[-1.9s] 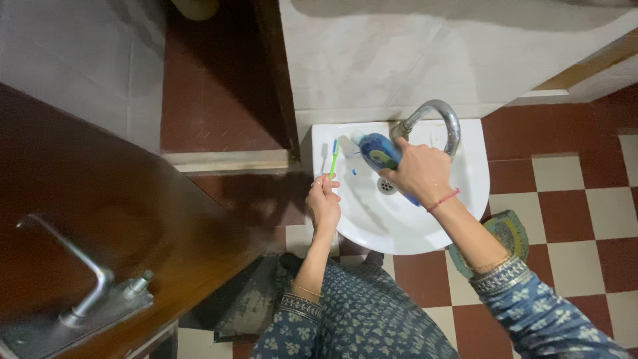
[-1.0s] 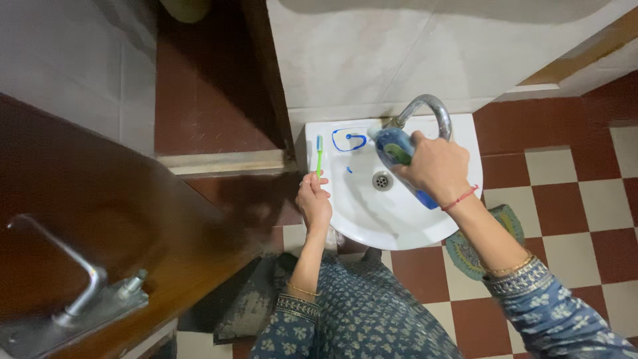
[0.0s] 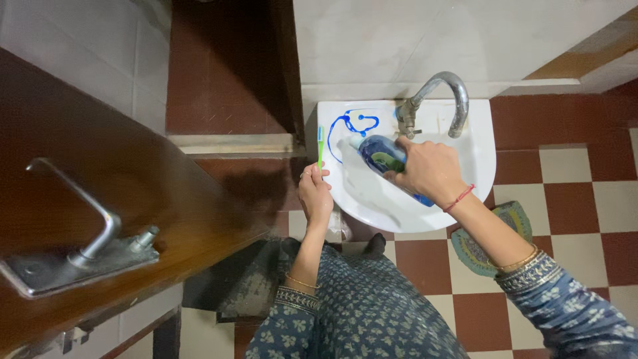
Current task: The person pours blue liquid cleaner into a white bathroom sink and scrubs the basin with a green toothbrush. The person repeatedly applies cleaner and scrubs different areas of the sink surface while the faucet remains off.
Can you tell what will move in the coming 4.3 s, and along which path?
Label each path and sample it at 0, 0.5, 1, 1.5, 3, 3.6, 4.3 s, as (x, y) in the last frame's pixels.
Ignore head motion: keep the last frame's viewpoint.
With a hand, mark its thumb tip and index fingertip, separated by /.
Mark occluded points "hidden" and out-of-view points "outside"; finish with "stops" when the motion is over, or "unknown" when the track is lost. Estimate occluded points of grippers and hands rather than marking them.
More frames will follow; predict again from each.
blue cleaner bottle: (390, 165) (411, 180) (425, 196) (451, 198) (437, 157) (461, 158) (452, 104)
green toothbrush: (320, 150) (327, 160) (335, 174) (360, 174) (372, 169) (363, 147) (376, 131)
left hand: (316, 168)/(323, 164) (322, 178)/(330, 174) (333, 193)/(338, 188) (355, 193)/(359, 190) (375, 189)/(374, 183) (365, 166)/(368, 166) (374, 148)/(377, 146)
right hand: (386, 178)/(400, 145) (409, 195)/(420, 165) (426, 212)/(433, 181) (449, 214)/(461, 184) (441, 176)/(433, 138) (469, 174)/(454, 145) (455, 117)/(459, 89)

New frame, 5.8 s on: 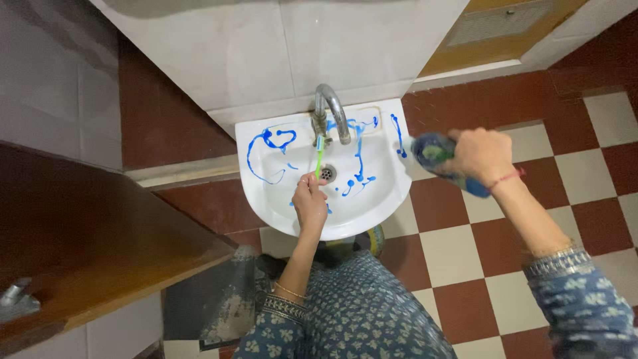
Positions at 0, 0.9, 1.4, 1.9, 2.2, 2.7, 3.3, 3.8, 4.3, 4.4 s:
blue cleaner bottle: (444, 160) (439, 216) (395, 230) (339, 207) (363, 202) (333, 185) (394, 121) (395, 90) (414, 143) (412, 142)
green toothbrush: (319, 160) (316, 169) (296, 172) (276, 174) (267, 172) (271, 166) (298, 149) stops
left hand: (312, 177)/(320, 176) (309, 186)/(317, 183) (291, 191)/(299, 186) (274, 193)/(282, 188) (264, 191)/(272, 184) (267, 185)/(274, 179) (293, 169)/(302, 164) stops
right hand: (432, 172)/(451, 144) (435, 231)/(447, 200) (397, 247)/(398, 215) (341, 224)/(339, 189) (364, 220)/(360, 183) (331, 204)/(334, 167) (386, 144)/(402, 89) (389, 109)/(400, 55) (405, 168)/(422, 115) (403, 167)/(422, 112)

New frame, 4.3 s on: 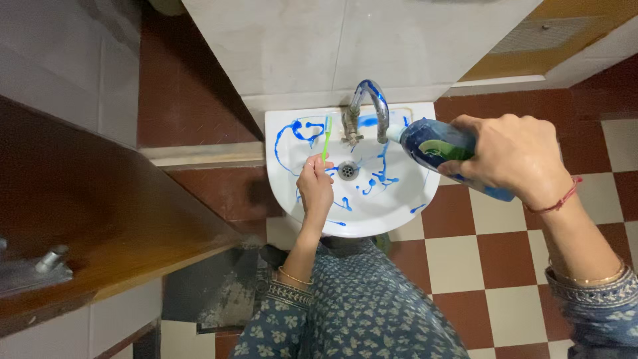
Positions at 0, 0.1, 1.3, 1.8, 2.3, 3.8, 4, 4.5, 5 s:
blue cleaner bottle: (449, 152) (448, 150) (423, 122) (439, 135) (447, 154) (411, 173) (416, 176) (469, 111) (469, 111)
green toothbrush: (326, 141) (325, 141) (333, 147) (335, 148) (359, 166) (365, 195) (382, 202) (417, 214) (412, 179)
left hand: (318, 159)/(326, 156) (319, 160)/(326, 156) (327, 167)/(334, 164) (332, 168)/(336, 165) (354, 183)/(353, 181) (365, 213)/(367, 215) (385, 221)/(387, 223) (421, 238)/(422, 233) (403, 207)/(400, 199)
right hand: (438, 175)/(460, 124) (436, 174)/(461, 122) (420, 140)/(429, 105) (427, 145)/(444, 122) (429, 166)/(453, 145) (392, 184)/(409, 178) (396, 191)/(413, 183) (424, 255)/(410, 252) (421, 205)/(420, 206)

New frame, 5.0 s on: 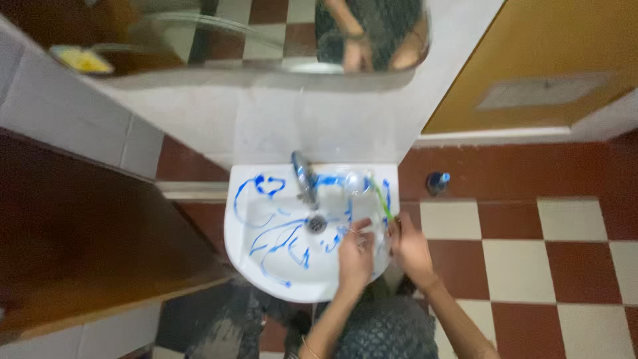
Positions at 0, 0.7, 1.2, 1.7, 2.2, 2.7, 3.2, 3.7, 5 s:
green toothbrush: (382, 199) (354, 165) (341, 178) (355, 160) (354, 170) (359, 158) (380, 163) (359, 157) (343, 154)
left hand: (370, 234)/(369, 223) (338, 174)/(323, 165) (333, 180)/(327, 174) (329, 179)/(326, 172) (321, 180)/(323, 173) (326, 165)/(326, 165) (330, 166)/(331, 166) (319, 171)/(322, 162) (313, 180)/(319, 174)
right hand: (392, 226)/(394, 226) (358, 189)/(359, 192) (347, 200)/(349, 197) (362, 178)/(362, 185) (360, 187)/(360, 194) (366, 177)/(367, 185) (386, 182)/(390, 186) (365, 176)/(367, 179) (354, 176)/(355, 174)

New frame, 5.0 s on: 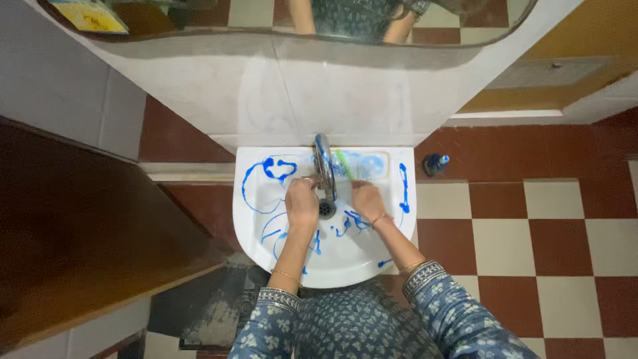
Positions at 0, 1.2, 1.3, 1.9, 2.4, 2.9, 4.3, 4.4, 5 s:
green toothbrush: (345, 166) (361, 180) (349, 171) (358, 180) (347, 179) (373, 169) (363, 176) (349, 172) (367, 188)
left hand: (308, 188)/(315, 183) (309, 187)/(317, 180) (308, 183)/(316, 178) (310, 185)/(317, 182) (307, 188)/(315, 184) (307, 191)/(318, 184) (305, 188)/(315, 178) (305, 189)/(316, 181) (320, 207)/(317, 190)
right hand: (352, 189)/(354, 188) (370, 198)/(369, 208) (355, 195)/(354, 194) (366, 200)/(361, 206) (356, 203)/(357, 202) (382, 184)/(382, 182) (375, 198)/(374, 198) (365, 190)/(365, 190) (373, 199)/(375, 209)

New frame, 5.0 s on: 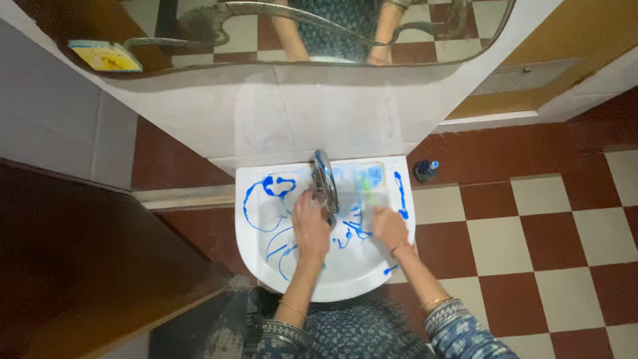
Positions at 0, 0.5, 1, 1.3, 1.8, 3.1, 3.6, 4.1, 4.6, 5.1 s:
green toothbrush: (367, 193) (363, 183) (363, 183) (363, 185) (372, 178) (385, 181) (370, 184) (391, 192) (394, 172) (402, 186)
left hand: (325, 215)/(321, 198) (331, 217)/(327, 212) (322, 201)/(311, 197) (322, 201)/(312, 198) (341, 214)/(317, 205) (365, 217)/(357, 194) (367, 210)/(358, 186) (368, 209)/(360, 184) (370, 209)/(364, 183) (371, 211)/(366, 186)
right hand: (374, 203)/(377, 213) (369, 201)/(374, 210) (372, 196)/(376, 207) (370, 200)/(375, 209) (379, 198)/(382, 204) (396, 202)/(398, 206) (386, 195)/(390, 205) (408, 207)/(408, 209) (411, 181)/(418, 190) (421, 192)/(427, 198)

